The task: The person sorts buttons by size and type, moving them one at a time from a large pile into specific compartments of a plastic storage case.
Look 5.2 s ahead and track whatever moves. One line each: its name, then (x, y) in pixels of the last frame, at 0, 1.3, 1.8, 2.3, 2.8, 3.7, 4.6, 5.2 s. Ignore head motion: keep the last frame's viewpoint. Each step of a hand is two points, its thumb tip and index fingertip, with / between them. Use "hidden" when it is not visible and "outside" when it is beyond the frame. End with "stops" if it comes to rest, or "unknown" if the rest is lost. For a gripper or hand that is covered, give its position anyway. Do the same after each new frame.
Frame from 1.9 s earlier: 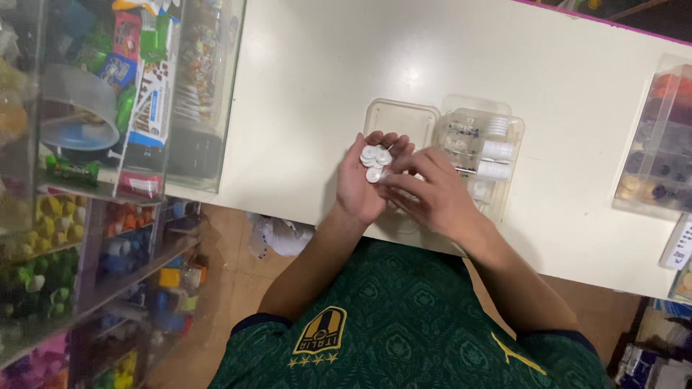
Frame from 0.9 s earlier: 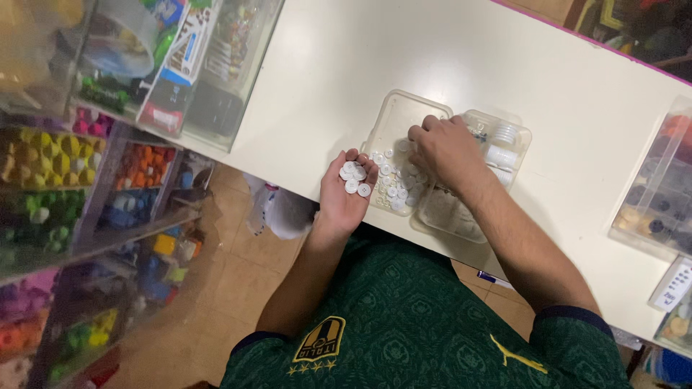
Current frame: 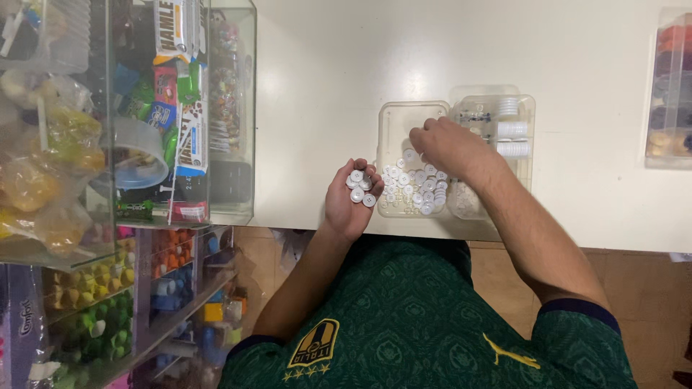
handful of white buttons: (360, 187) (405, 191) (376, 198) (407, 181) (422, 171) (443, 162) (432, 171) (447, 179)
white button: hidden hidden hidden hidden hidden (486, 120) (484, 125) (461, 153)
left hand: (351, 160)/(364, 164) (385, 166)/(399, 163) (354, 180)/(367, 171) (396, 154)/(409, 155) (409, 147)/(426, 140) (434, 135)/(454, 124) (430, 143)/(436, 133) (451, 152)/(457, 156)
right hand: (426, 163)/(424, 155) (430, 150)/(425, 141) (419, 158)/(411, 155) (531, 134)/(527, 123) (477, 150)/(478, 140) (477, 130)/(487, 115) (480, 130)/(486, 117) (471, 163)/(469, 148)

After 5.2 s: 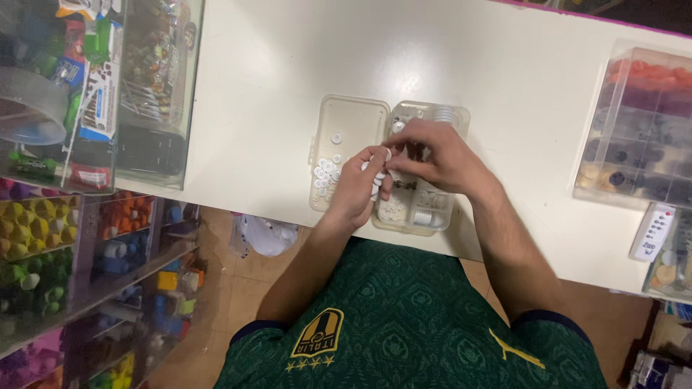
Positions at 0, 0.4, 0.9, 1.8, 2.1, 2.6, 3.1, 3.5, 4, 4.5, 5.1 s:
handful of white buttons: (375, 178) (369, 177) (332, 178) (311, 176) (321, 168) (327, 169) (343, 172) (351, 170) (353, 166) (354, 167) (356, 161)
white button: (386, 153) (399, 140) hidden hidden hidden hidden hidden hidden hidden hidden hidden
white button: hidden hidden hidden (403, 106) (420, 129) (410, 139) hidden hidden hidden hidden hidden
left hand: (382, 152)/(388, 156) (379, 147)/(394, 147) (313, 152)/(336, 145) (290, 158)/(303, 146) (303, 150)/(313, 137) (313, 150)/(322, 139) (331, 149)/(342, 136) (340, 149)/(354, 135) (344, 151)/(358, 137) (346, 151)/(361, 139) (351, 148)/(364, 140)
right hand: (386, 165)/(386, 150) (400, 144)/(402, 133) (381, 121)/(381, 112) (406, 116)/(409, 105) (423, 135)/(426, 125) (413, 147)/(414, 141) (398, 160)/(397, 151) (370, 179)/(367, 182) (366, 174)/(357, 174) (362, 171)/(356, 165) (351, 181)/(346, 174)

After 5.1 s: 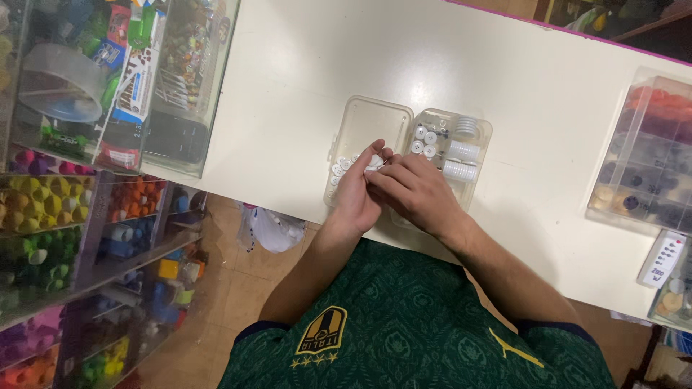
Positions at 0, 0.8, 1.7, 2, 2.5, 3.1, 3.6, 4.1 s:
handful of white buttons: (374, 164) (375, 161) (358, 145) (351, 143) (343, 143) (361, 153) (361, 149) (362, 144)
white button: hidden hidden (446, 143) (435, 137) (426, 136) (425, 135) (394, 155) (428, 136)
left hand: (371, 151)/(383, 144) (369, 149)/(381, 145) (361, 127)/(368, 123) (359, 126)/(373, 120) (349, 128)/(368, 122) (371, 133)/(380, 139) (393, 155)/(394, 169) (370, 123)/(388, 125)
right hand: (370, 182)/(367, 175) (369, 175)/(366, 168) (440, 147)/(449, 132) (431, 146)/(441, 135) (427, 145)/(426, 135) (414, 144)/(421, 131) (389, 161)/(386, 147) (427, 142)/(430, 130)

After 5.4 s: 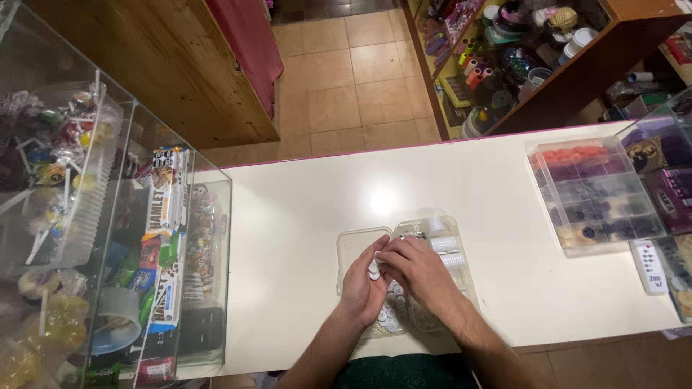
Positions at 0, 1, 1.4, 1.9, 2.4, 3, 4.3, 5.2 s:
white button: hidden (405, 242) (433, 242) (408, 235) hidden hidden hidden hidden
left hand: (373, 246)/(387, 239) (384, 248)/(400, 240) (370, 253)/(378, 236) (362, 249)/(370, 239) (376, 254)/(387, 242) (367, 249)/(385, 241) (366, 244)/(383, 230) (373, 241)/(400, 229)
right hand: (381, 267)/(377, 258) (400, 263)/(404, 254) (426, 245)/(436, 236) (406, 237)/(411, 230) (389, 267)/(387, 247) (420, 243)/(423, 241) (425, 248)/(425, 242) (387, 264)/(386, 254)

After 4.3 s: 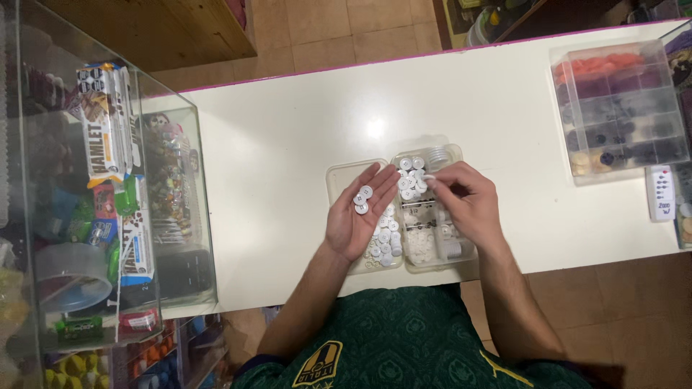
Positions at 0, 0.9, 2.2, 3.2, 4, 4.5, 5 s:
handful of white buttons: (362, 200) (384, 208) (380, 207) (366, 204) hidden hidden hidden
white button: hidden hidden (384, 184) (424, 169) hidden hidden hidden
white button: hidden hidden hidden hidden (382, 208) (398, 208) (431, 190)
left hand: (359, 180)/(378, 163) (368, 177)/(398, 161) (374, 175)/(400, 159) (354, 172)/(383, 160) (365, 179)/(397, 164) (372, 185)/(408, 167) (341, 188)/(358, 173)
right hand: (426, 183)/(426, 177) (383, 202)/(383, 191) (387, 191)/(385, 185) (422, 171)/(427, 165) (381, 216)/(379, 209) (398, 208)/(396, 204) (431, 196)/(435, 194)

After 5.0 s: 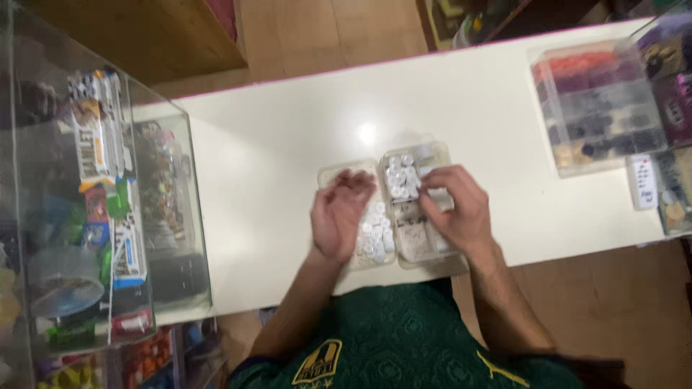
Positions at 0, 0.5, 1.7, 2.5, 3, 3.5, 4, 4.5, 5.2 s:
white button: (419, 185) (406, 166) hidden hidden hidden hidden hidden hidden hidden
white button: hidden hidden hidden (335, 239) (324, 232) (339, 223) (343, 215) (360, 220) (390, 197)
left hand: (332, 186)/(349, 171) (294, 211)/(295, 203) (331, 242)/(324, 223) (347, 240)/(331, 224) (326, 234)/(316, 218) (335, 225)/(336, 211) (339, 221)/(336, 204) (355, 224)/(359, 215) (386, 212)/(378, 196)
right hand: (420, 191)/(424, 188) (407, 169)/(407, 165) (371, 232)/(369, 213) (344, 247)/(342, 234) (378, 219)/(372, 208) (345, 223)/(342, 225) (346, 224)/(344, 223) (364, 231)/(355, 224) (397, 207)/(395, 201)

